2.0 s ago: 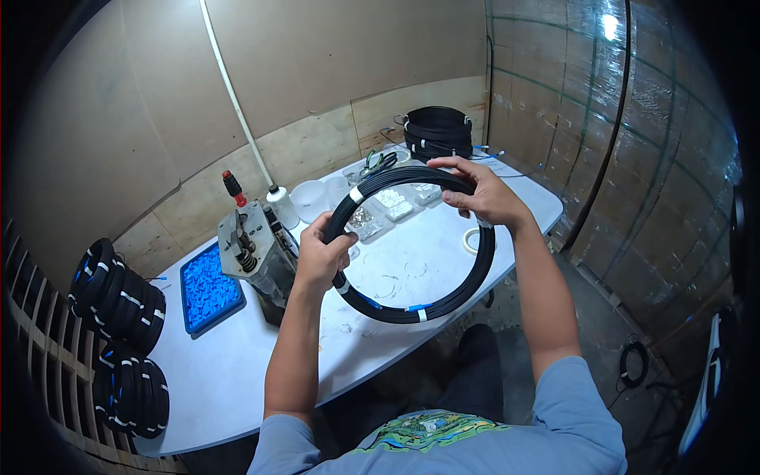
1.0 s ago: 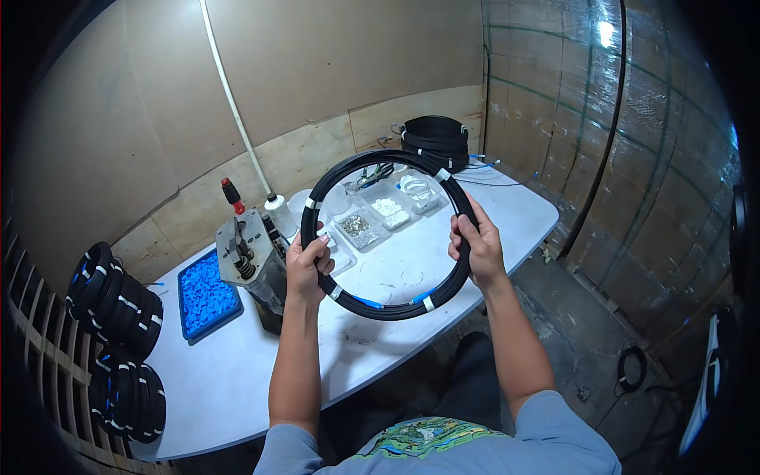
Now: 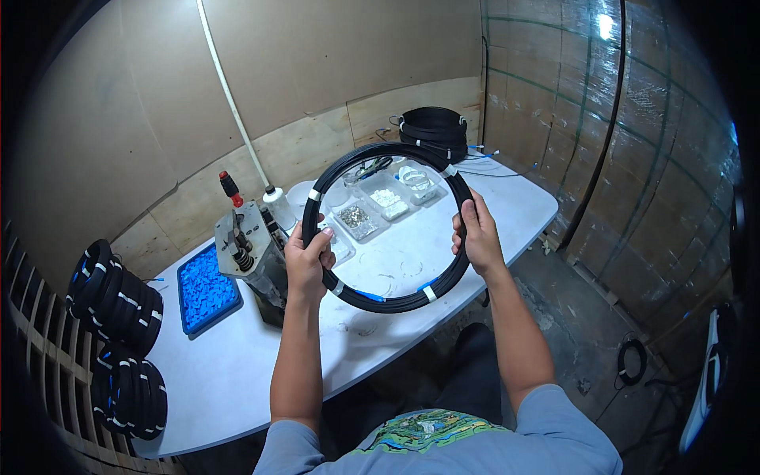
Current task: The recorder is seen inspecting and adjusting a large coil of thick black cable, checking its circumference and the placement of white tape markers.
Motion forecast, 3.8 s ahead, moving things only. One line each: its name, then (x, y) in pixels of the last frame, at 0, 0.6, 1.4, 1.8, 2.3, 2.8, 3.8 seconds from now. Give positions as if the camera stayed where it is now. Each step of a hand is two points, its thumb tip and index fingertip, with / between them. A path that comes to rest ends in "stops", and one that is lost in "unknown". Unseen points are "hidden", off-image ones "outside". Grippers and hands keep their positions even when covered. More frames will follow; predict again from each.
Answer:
black cable coil with white tape: (389, 228) (390, 226) (400, 235) (390, 221) (393, 221) (395, 225) (397, 209)
left hand: (329, 230)/(323, 218) (328, 229)/(323, 220) (335, 217)/(335, 220) (320, 210)/(316, 228) (320, 213)/(322, 216) (331, 215)/(329, 224) (329, 232)/(319, 232)
right hand: (466, 200)/(457, 189) (473, 198)/(460, 188) (468, 188)/(446, 169) (478, 198)/(460, 192) (472, 212)/(464, 192) (475, 197)/(462, 202) (477, 211)/(456, 220)

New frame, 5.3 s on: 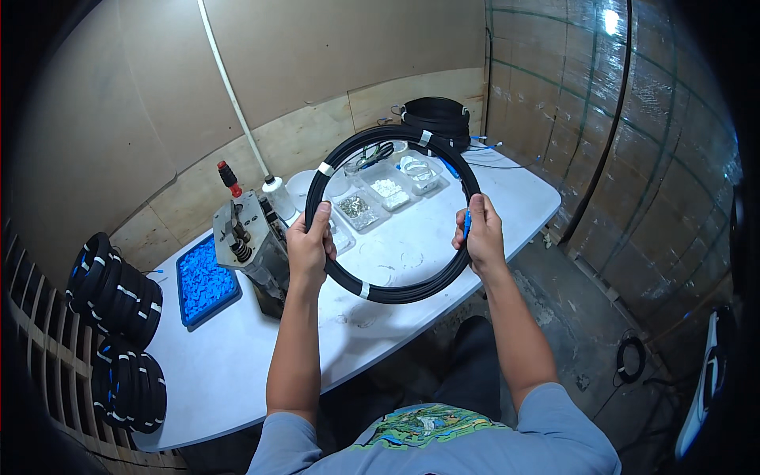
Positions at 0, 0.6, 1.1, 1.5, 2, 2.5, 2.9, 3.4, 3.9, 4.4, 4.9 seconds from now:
black cable coil with white tape: (393, 214) (400, 214) (400, 229) (390, 214) (391, 212) (390, 214) (392, 220) (386, 219) (383, 214) (388, 220) (386, 222)
left hand: (323, 203)/(328, 221) (331, 206)/(336, 209) (337, 216)/(331, 230) (322, 210)/(320, 229) (323, 208)/(322, 224) (322, 215)/(325, 223) (293, 218)/(325, 227) (312, 221)/(324, 227) (305, 217)/(316, 218) (285, 216)/(316, 215) (314, 218)/(325, 233)
right hand: (477, 194)/(461, 200) (470, 184)/(460, 184) (465, 177)/(452, 176) (476, 196)/(457, 196) (476, 188)/(456, 192) (475, 190)/(463, 185) (487, 194)/(460, 185) (457, 205)/(452, 221) (466, 192)/(453, 202) (488, 191)/(453, 188) (464, 198)/(453, 207)

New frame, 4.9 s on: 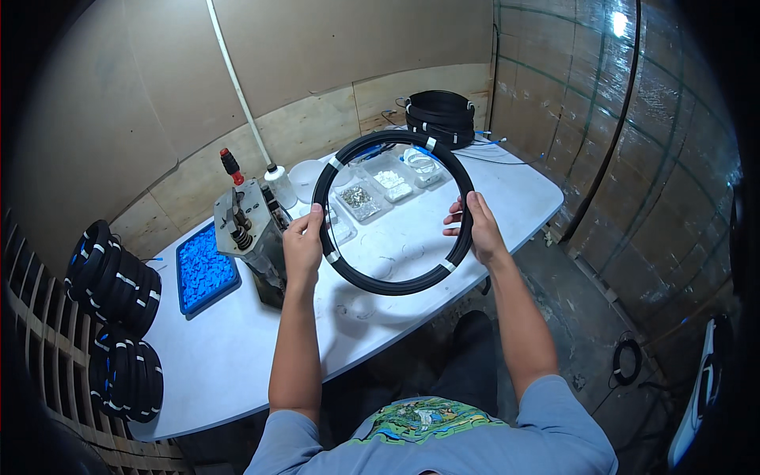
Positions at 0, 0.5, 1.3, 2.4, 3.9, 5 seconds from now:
black cable coil with white tape: (393, 213) (395, 211) (399, 235) (391, 203) (394, 203) (399, 220)
left hand: (321, 205)/(331, 221) (314, 199)/(331, 210) (350, 213)/(342, 220) (313, 201)/(327, 217) (324, 206)/(326, 222) (318, 215)/(335, 217)
right hand: (472, 191)/(460, 201) (476, 191)/(460, 194) (462, 180)/(443, 176) (471, 188)/(460, 189) (467, 193)/(456, 189) (478, 201)/(461, 208)

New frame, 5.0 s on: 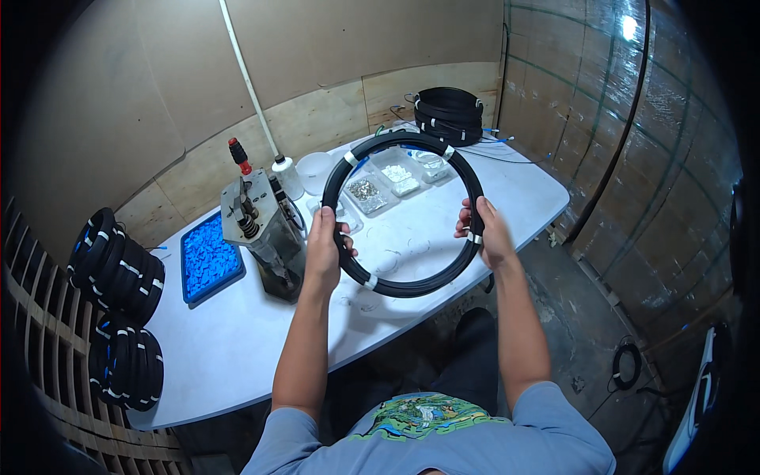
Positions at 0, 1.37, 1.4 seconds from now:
black cable coil with white tape: (403, 214) (242, 340) (237, 349)
left hand: (322, 207)/(338, 209) (206, 387)/(178, 377) (201, 398)/(175, 391)
right hand: (482, 196)/(464, 203) (309, 266)/(294, 264) (297, 273)/(281, 269)

